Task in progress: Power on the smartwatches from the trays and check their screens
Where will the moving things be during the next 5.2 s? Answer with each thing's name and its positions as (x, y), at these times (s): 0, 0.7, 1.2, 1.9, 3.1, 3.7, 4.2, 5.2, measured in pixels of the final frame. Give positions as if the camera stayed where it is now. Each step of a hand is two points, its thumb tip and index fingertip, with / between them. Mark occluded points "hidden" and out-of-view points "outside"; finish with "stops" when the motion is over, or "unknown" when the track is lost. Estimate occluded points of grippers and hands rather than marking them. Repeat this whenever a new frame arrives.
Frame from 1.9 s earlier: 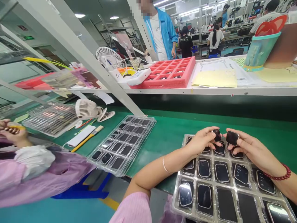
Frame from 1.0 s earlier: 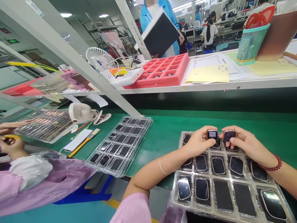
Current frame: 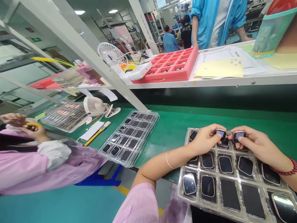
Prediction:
left hand: (223, 136)/(226, 131) (222, 137)/(224, 128) (222, 136)/(224, 127) (222, 132)/(226, 126) (222, 137)/(227, 131) (222, 137)/(226, 128) (222, 137)/(226, 127) (218, 139)/(225, 126)
right hand: (235, 135)/(230, 134) (236, 137)/(230, 130) (234, 139)/(227, 131) (238, 133)/(229, 132) (234, 138)/(229, 135) (236, 136)/(230, 128) stops

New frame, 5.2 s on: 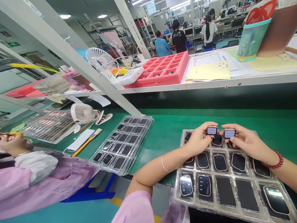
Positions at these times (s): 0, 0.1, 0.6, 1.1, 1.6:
square smartwatch with metal rim: (212, 131) (212, 130) (217, 131) (218, 135) (219, 135)
left hand: (212, 139)/(217, 125) (212, 139)/(218, 126) (220, 138)/(219, 123) (223, 144)/(221, 129) (224, 145)/(221, 130)
right hand: (227, 138)/(222, 128) (227, 137)/(221, 128) (226, 138)/(220, 125) (227, 145)/(221, 132) (226, 144)/(220, 132)

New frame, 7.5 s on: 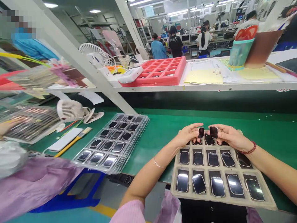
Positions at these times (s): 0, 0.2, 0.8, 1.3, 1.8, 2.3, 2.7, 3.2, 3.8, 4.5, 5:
left hand: (201, 133)/(203, 124) (201, 131)/(203, 124) (202, 128)/(205, 127) (204, 130)/(205, 127) (207, 130)/(202, 127) (209, 132)/(204, 128) (211, 131)/(205, 129) (212, 129)/(206, 125) (204, 134)/(205, 128) (202, 128)/(206, 126) (204, 131)/(207, 129)

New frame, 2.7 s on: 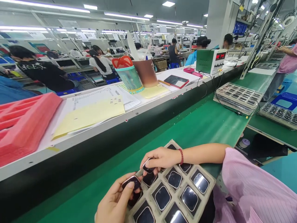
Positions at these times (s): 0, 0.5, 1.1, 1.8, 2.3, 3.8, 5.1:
square smartwatch with metal rim: (149, 165) (148, 161) (145, 171) (147, 168) (146, 168) stops
left hand: (136, 178)/(135, 175) (137, 174)/(133, 169) (135, 185)/(134, 174) (126, 181)/(134, 169) (130, 183)/(136, 173) (132, 184)/(131, 171) (133, 186)/(131, 168)
right hand: (144, 166)/(141, 169) (149, 162)/(139, 166) (144, 177)/(137, 172) (142, 166)/(139, 170) (141, 173)/(138, 172) (142, 178)/(136, 169) (144, 179)/(135, 171)

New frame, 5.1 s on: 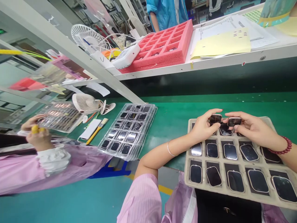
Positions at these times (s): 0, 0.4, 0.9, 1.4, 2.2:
square smartwatch with metal rim: (215, 119) (215, 119) (216, 119) (216, 118) (224, 120)

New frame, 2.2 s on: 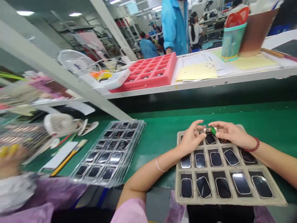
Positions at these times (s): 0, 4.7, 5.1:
square smartwatch with metal rim: (210, 139) hidden (213, 126)

